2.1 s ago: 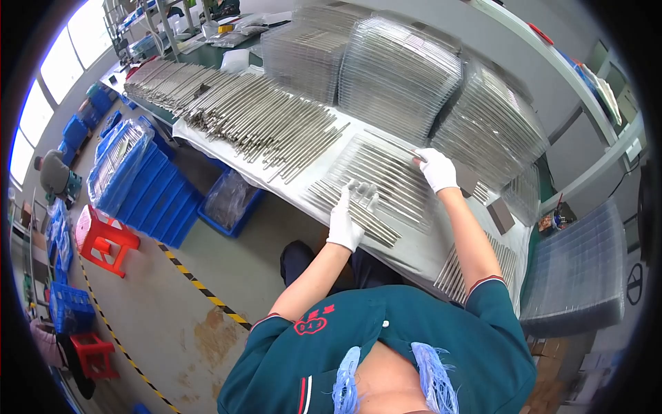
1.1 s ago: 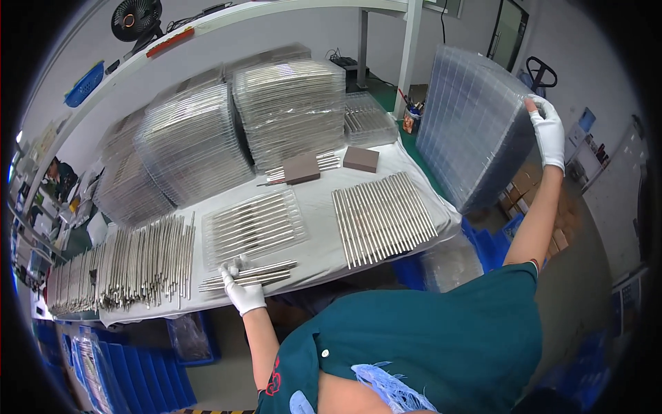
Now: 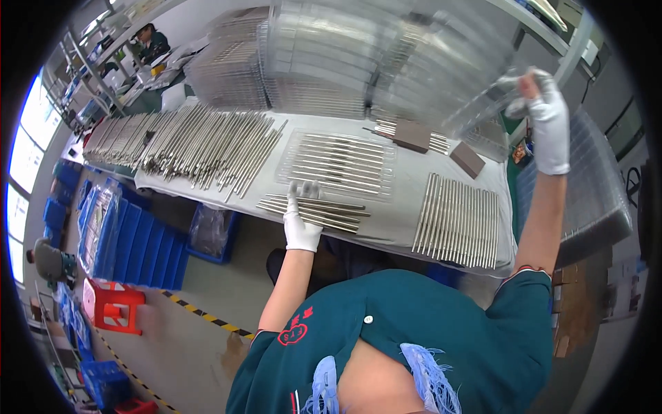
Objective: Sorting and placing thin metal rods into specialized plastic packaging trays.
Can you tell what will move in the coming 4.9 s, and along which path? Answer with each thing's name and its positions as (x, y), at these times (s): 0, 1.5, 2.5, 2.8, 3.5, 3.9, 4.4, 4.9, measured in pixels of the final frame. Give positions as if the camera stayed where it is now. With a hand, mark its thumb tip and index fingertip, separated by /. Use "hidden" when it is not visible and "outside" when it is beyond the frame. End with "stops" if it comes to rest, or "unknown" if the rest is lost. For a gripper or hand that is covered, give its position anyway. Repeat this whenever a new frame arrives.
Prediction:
small bunch of steel rods: (316, 213) (355, 194) (332, 163) (333, 163) (335, 161) (336, 163) (327, 163) (342, 162)
clear plastic tray: (450, 78) (339, 161) stops
left hand: (289, 190)/(295, 180) (357, 190)/(362, 183) (288, 182)/(285, 167) (290, 182)/(285, 167) (302, 181)/(298, 167) (300, 181)/(297, 167) (296, 177)/(289, 165) (295, 177)/(289, 165)
right hand: (521, 80)/(518, 78) (346, 220)/(343, 203) (366, 171)/(375, 170) (367, 163)/(369, 154) (364, 159)/(366, 151) (366, 157)/(366, 148) (348, 177)/(354, 170) (379, 173)/(378, 152)

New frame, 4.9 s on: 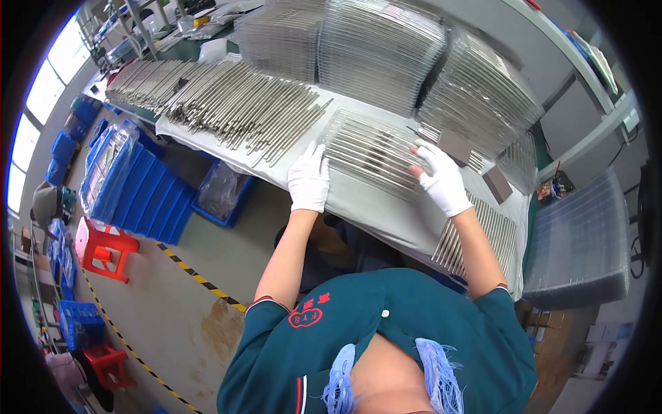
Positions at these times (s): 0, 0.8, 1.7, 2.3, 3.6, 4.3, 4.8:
large bundle of steel rods: (458, 236) (474, 243) (477, 248) (508, 228) (490, 195) (515, 191) (479, 186)
left hand: (324, 159)/(320, 147) (472, 210)/(475, 200) (414, 258)/(443, 236) (483, 237)/(497, 224) (471, 215)/(465, 197) (452, 193)/(459, 155) (479, 209)/(480, 192)
right hand: (412, 174)/(415, 153) (475, 203)/(478, 197) (473, 292)/(482, 253) (487, 235)/(476, 214) (478, 229)/(453, 237) (478, 179)/(475, 166) (409, 227)/(411, 204)

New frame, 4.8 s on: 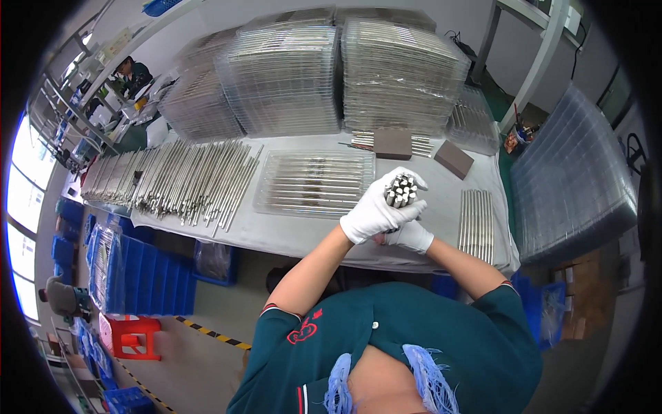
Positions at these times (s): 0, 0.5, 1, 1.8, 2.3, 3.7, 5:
large bundle of steel rods: (400, 194) (400, 194) (426, 269) (405, 204) (311, 227) stops
left hand: (424, 209)/(421, 189) (419, 216)/(412, 198) (417, 260)/(420, 251) (416, 222)/(406, 197) (295, 203)/(303, 201) (288, 203)/(296, 203) (272, 213)/(292, 205)
right hand: (372, 242)/(370, 218) (448, 217)/(429, 211) (427, 256)/(411, 274) (377, 232)/(377, 199) (320, 241)/(328, 238) (338, 159)/(349, 153) (326, 197)/(329, 185)

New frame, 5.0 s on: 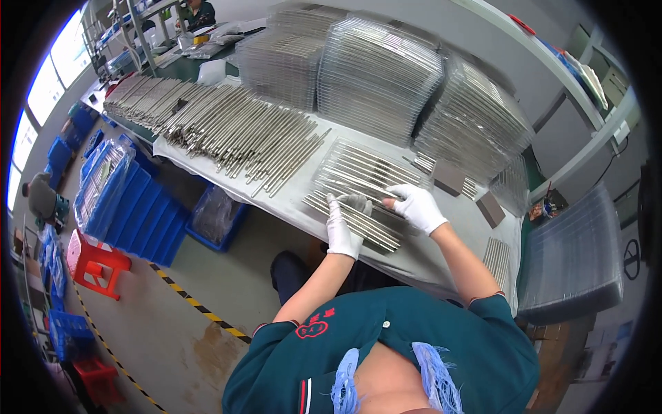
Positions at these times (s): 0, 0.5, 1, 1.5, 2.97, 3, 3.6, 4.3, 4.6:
large bundle of steel rods: (354, 220) (341, 219) (343, 216) (346, 216) (349, 228) (349, 228) (367, 222) (354, 220) (354, 220)
clear plastic tray: hidden hidden (614, 234) (638, 238) (373, 177) stops
left hand: (326, 195)/(346, 196) (328, 194)/(339, 197) (329, 190)/(341, 196) (331, 191)/(343, 195) (334, 205)/(345, 209) (334, 205)/(344, 209) (357, 192)/(371, 189) (334, 196)/(348, 201) (335, 197)/(348, 202)
right hand: (385, 200)/(388, 191) (552, 223)/(575, 200) (619, 276)/(618, 280) unknown

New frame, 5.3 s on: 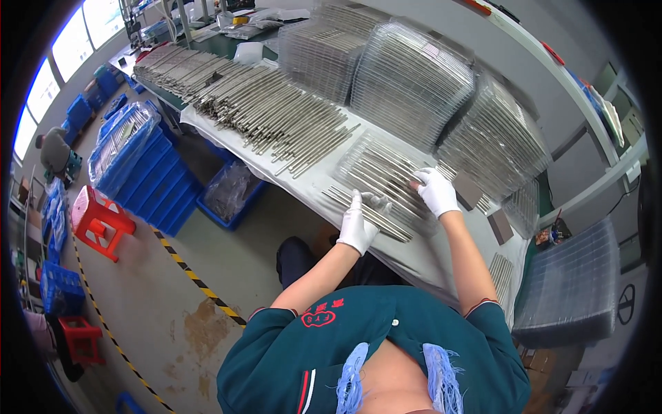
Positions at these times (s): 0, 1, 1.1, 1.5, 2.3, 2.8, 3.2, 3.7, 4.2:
large bundle of steel rods: (368, 214) (393, 184) (399, 171) (394, 174) (391, 180) (391, 180) (391, 180) (391, 180) hidden
clear plastic tray: hidden hidden hidden hidden hidden (613, 261) (614, 264) hidden (402, 175)
left hand: (355, 190)/(367, 197) (379, 197)/(392, 202) (380, 198)/(392, 203) (381, 200)/(391, 205) (370, 198)/(382, 205) (367, 194)/(381, 203) unknown
right hand: (412, 183)/(415, 175) (418, 199)/(419, 209) (425, 188)/(425, 195) (427, 170)/(431, 170) (521, 194)/(539, 171) (614, 302)/(613, 302) (615, 302)/(612, 302) unknown

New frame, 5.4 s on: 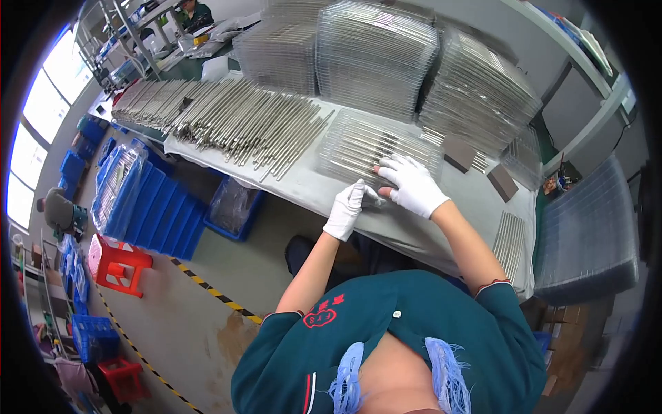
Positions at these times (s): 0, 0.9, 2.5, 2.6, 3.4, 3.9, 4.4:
bundle of about ten steel rods: (508, 246) (493, 234) (462, 238) (463, 237) (487, 177) (496, 193) (477, 246)
left hand: (359, 181)/(373, 195) (353, 183)/(365, 197) (441, 259)/(462, 253) (444, 262)/(465, 259) (492, 188)/(484, 188) (491, 212)/(482, 205) (476, 267)/(484, 254)
right hand: (382, 192)/(378, 167) (452, 233)/(458, 207) (463, 262)/(464, 236) (463, 262)/(464, 236) (434, 209)/(442, 184) (504, 231)/(485, 214) (451, 221)/(440, 216)

